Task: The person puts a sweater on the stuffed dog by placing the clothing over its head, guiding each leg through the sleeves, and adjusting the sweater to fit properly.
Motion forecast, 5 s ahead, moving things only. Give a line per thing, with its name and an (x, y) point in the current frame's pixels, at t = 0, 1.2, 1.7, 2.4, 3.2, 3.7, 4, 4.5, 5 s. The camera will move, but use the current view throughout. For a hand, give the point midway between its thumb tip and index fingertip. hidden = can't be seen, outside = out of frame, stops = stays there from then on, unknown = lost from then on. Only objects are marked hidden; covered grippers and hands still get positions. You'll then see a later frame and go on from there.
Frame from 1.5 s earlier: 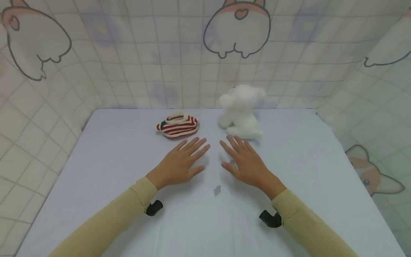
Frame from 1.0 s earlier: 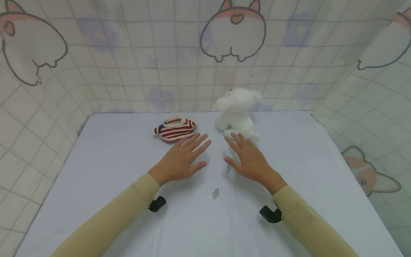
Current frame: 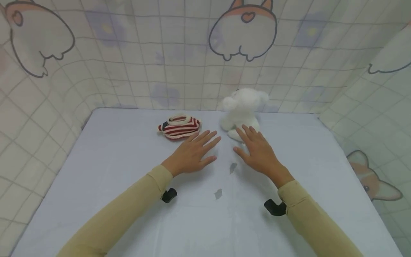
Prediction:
white stuffed dog: (243, 114) (243, 114) (243, 114) (243, 115) (243, 115) (242, 117) (241, 118) (239, 123) (237, 123)
right hand: (234, 139) (246, 130) (247, 128) (249, 129) (245, 126) (245, 127) (246, 129) (244, 132) (242, 132)

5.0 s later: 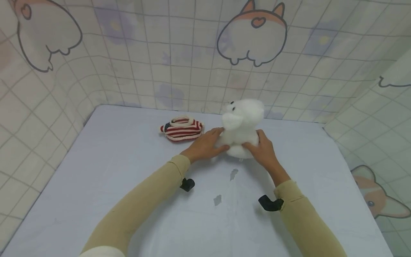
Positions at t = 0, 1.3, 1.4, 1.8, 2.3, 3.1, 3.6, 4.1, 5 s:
white stuffed dog: (241, 128) (242, 129) (241, 129) (239, 127) (238, 120) (243, 120) (247, 122) (251, 123) (238, 122)
left hand: (225, 137) (230, 139) (229, 140) (227, 135) (225, 129) (232, 131) (236, 136) (230, 127) (226, 129)
right hand: (245, 138) (244, 138) (243, 138) (240, 137) (242, 134) (242, 129) (242, 131) (246, 132) (240, 135)

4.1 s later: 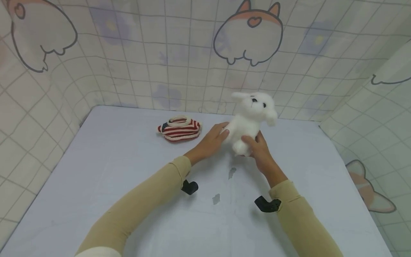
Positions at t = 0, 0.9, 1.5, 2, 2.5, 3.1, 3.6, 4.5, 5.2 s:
white stuffed dog: (248, 122) (236, 122) (234, 126) (232, 129) (230, 133) stops
left hand: (228, 126) (223, 128) (221, 130) (220, 131) (219, 134) (219, 136) (217, 136) (194, 129) (187, 131)
right hand: (243, 131) (238, 134) (234, 136) (233, 138) (232, 143) (233, 144) (232, 143) (239, 146) (236, 157)

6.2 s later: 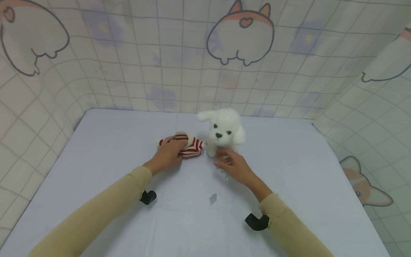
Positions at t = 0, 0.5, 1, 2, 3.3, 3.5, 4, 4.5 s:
red and white striped sweater: (184, 146) (186, 158) (187, 161) (183, 166) (186, 167) (186, 167) (184, 164) (184, 164)
left hand: (185, 149) (187, 161) (183, 160) (177, 145) (185, 165) (185, 163) (181, 160) (182, 159)
right hand: (214, 157) (206, 157) (196, 157) (191, 165) (195, 159) (196, 166) (197, 168) (185, 156)

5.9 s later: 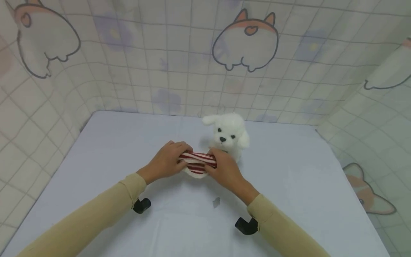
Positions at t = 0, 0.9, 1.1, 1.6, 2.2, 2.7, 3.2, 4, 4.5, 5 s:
white stuffed dog: (228, 136) (228, 136) (228, 136) (227, 131) (226, 134) (227, 134) (228, 143) (230, 153) (228, 150) (227, 150)
red and white striped sweater: (197, 163) (221, 151) (222, 148) (223, 144) (225, 144) (226, 142) (228, 136) (230, 139) (228, 136) (227, 135)
left hand: (190, 154) (212, 143) (213, 138) (218, 130) (221, 131) (221, 132) (220, 130) (221, 146) (220, 142) (219, 141)
right hand: (206, 161) (234, 150) (235, 147) (232, 135) (231, 134) (233, 136) (236, 134) (239, 143) (237, 142) (234, 142)

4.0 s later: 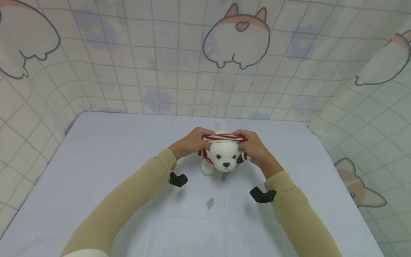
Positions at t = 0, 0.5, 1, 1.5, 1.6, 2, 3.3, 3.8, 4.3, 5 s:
white stuffed dog: (223, 153) (221, 150) (221, 150) (220, 147) (219, 147) (220, 150) (221, 144) stops
red and white striped sweater: (223, 138) (221, 135) (220, 134) (217, 129) (216, 129) (202, 144) (201, 144) (204, 148) (205, 151) (208, 156)
left hand: (214, 145) (213, 142) (212, 141) (209, 137) (208, 137) (209, 138) (211, 137) (212, 140) (208, 146) (209, 148)
right hand: (232, 142) (230, 141) (228, 141) (227, 136) (227, 136) (226, 139) (227, 143) (229, 146) (229, 149) (226, 151)

